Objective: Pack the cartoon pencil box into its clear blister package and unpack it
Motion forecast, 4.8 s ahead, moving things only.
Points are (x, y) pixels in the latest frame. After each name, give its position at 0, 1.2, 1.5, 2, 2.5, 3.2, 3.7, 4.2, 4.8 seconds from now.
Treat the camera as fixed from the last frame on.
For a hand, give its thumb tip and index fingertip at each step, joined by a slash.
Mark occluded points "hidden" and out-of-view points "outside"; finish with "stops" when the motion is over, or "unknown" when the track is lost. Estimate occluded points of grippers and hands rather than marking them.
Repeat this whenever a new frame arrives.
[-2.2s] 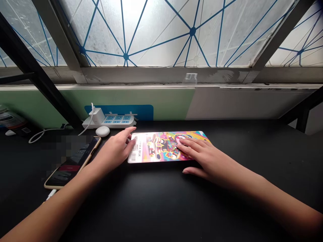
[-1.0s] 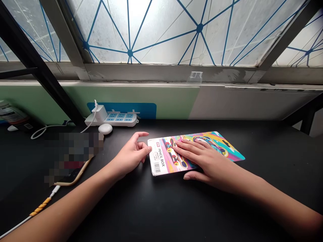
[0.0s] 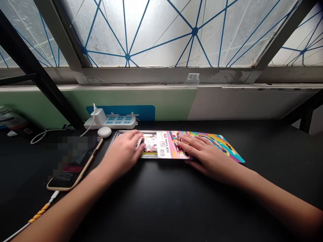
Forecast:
colorful printed backing card: (198, 146) (222, 133) (189, 170) (174, 182) (169, 168) (171, 164) stops
clear plastic blister tray: (150, 145) (150, 144) (152, 142) (163, 140) (164, 137) (164, 138) (165, 137) (165, 138) (166, 144)
green cartoon pencil box: (147, 144) (147, 143) (150, 142) (160, 140) (161, 137) (161, 138) (161, 137) (162, 137) (157, 138)
left hand: (143, 144)/(143, 135) (151, 155)/(153, 137) (141, 142)/(142, 132) (148, 147)/(148, 136) (145, 149)/(151, 138) (146, 150)/(150, 136) (143, 145)/(150, 137) (142, 144)/(146, 133) (140, 141)/(138, 123)
right hand: (188, 158)/(175, 143) (222, 143)/(205, 133) (193, 183)/(168, 173) (163, 204)/(158, 179) (147, 183)/(150, 161) (153, 179)/(152, 166) (178, 135)/(178, 132) (175, 143)/(173, 131) (178, 145)/(180, 133)

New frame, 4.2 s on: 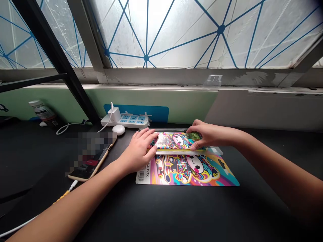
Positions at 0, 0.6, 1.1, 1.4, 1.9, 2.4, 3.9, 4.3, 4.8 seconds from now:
clear plastic blister tray: (179, 142) (180, 149) (175, 140) stops
green cartoon pencil box: (176, 141) (171, 142) (178, 150) (181, 187) (185, 179) (188, 186) (182, 178) (178, 178) (181, 181)
left hand: (155, 146)/(158, 135) (153, 143)/(153, 125) (152, 158)/(163, 147) (142, 191)/(163, 191) (141, 190)/(146, 155) (137, 193)/(140, 148) (141, 185)/(145, 154) (142, 188)/(141, 149) (139, 188)/(148, 163)
right hand: (189, 148)/(187, 135) (193, 151)/(196, 138) (206, 151)/(201, 146) (220, 196)/(206, 192) (214, 199)/(208, 170) (225, 159)/(223, 171) (211, 172)/(208, 163) (172, 166)/(176, 163) (177, 182)/(184, 178)

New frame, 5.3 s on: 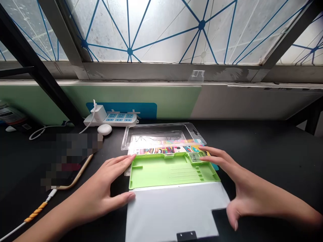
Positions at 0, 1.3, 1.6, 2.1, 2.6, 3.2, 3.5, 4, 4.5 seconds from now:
colorful printed backing card: (169, 149) (169, 149) (169, 149) (169, 149) (172, 156) (180, 181) (182, 184) (227, 163) (225, 165)
clear plastic blister tray: (163, 136) (163, 136) (163, 136) (163, 136) (164, 133) (157, 132) (156, 132) (154, 150) (156, 156)
green cartoon pencil box: (174, 175) (176, 160) (165, 130) (163, 135) (160, 134) (154, 132) (153, 133) (153, 149) (155, 157)
left hand: (131, 189)/(133, 155) (136, 173)/(133, 142) (146, 141)/(138, 121) (140, 140)/(137, 128) (139, 144)/(144, 133) (145, 147)/(144, 129) (147, 147)/(146, 133) (149, 152)/(146, 146) (150, 164)/(154, 145)
right hand: (225, 226)/(200, 162) (215, 177)/(207, 147) (193, 144)/(186, 123) (186, 142)/(180, 134) (181, 191)/(166, 167) (175, 187)/(172, 174) (173, 166)/(179, 162) (208, 143)/(215, 150) (204, 148)/(202, 143)

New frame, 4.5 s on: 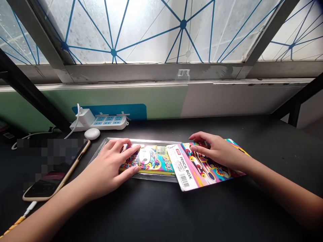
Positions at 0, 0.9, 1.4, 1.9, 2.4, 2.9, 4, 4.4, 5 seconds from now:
colorful printed backing card: (209, 163) (220, 161) (210, 173) (194, 172) (176, 171) (163, 171) (164, 157) (154, 165) (156, 174)
clear plastic blister tray: (140, 159) (142, 162) (150, 170) (157, 170) (114, 172) hidden hidden (156, 151) (158, 158)
green cartoon pencil box: (141, 159) (143, 161) (148, 169) (150, 168) (113, 172) hidden hidden (146, 151) (152, 156)
left hand: (136, 166)/(141, 147) (135, 171)/(141, 148) (152, 190)/(158, 159) (97, 134)/(118, 128) (88, 139)/(117, 126) (119, 153)/(114, 129) (117, 138)/(124, 138) (113, 143)/(124, 147) (135, 172)/(138, 145)
right hand: (190, 146)/(189, 142) (199, 146)/(203, 147) (186, 153)/(190, 154) unknown

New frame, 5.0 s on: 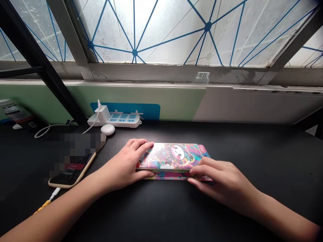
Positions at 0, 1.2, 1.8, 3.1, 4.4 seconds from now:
colorful printed backing card: (173, 176) (175, 142) (175, 153) (195, 157) (217, 154)
clear plastic blister tray: (173, 160) (176, 149) hidden hidden (156, 148)
green cartoon pencil box: (170, 157) (171, 148) hidden hidden (150, 147)
left hand: (152, 172)/(154, 145) (147, 153)/(146, 134) (154, 170)/(154, 172) (151, 149)/(148, 137) (125, 138)/(128, 132)
right hand: (195, 176)/(191, 172) (205, 157)/(207, 139) (198, 169)/(187, 156) (183, 187)/(171, 162) (204, 166)/(190, 151)

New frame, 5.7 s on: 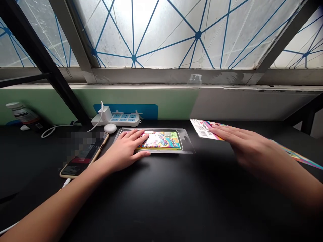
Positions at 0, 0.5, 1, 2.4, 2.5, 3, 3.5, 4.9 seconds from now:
colorful printed backing card: (250, 138) (177, 173) (170, 165) stops
clear plastic blister tray: (154, 141) (162, 138) (164, 139) (162, 139) (162, 140) (163, 143) (162, 127) (162, 127)
green cartoon pencil box: (151, 140) (160, 138) (160, 138) (159, 138) (158, 138) (157, 137) (158, 136) (165, 166)
left hand: (149, 151)/(149, 135) (153, 143)/(155, 135) (155, 146)/(156, 135) (154, 143)/(155, 134) (154, 143)/(154, 134) (146, 139)/(143, 125) (143, 139)/(143, 132) (135, 181)/(151, 159)
right hand: (233, 146)/(206, 130) (150, 193)/(140, 176) (143, 180)/(143, 173) (168, 146)/(169, 133) (168, 146)/(170, 133) (169, 146)/(171, 129) (172, 141)/(171, 132) (190, 178)/(186, 155)

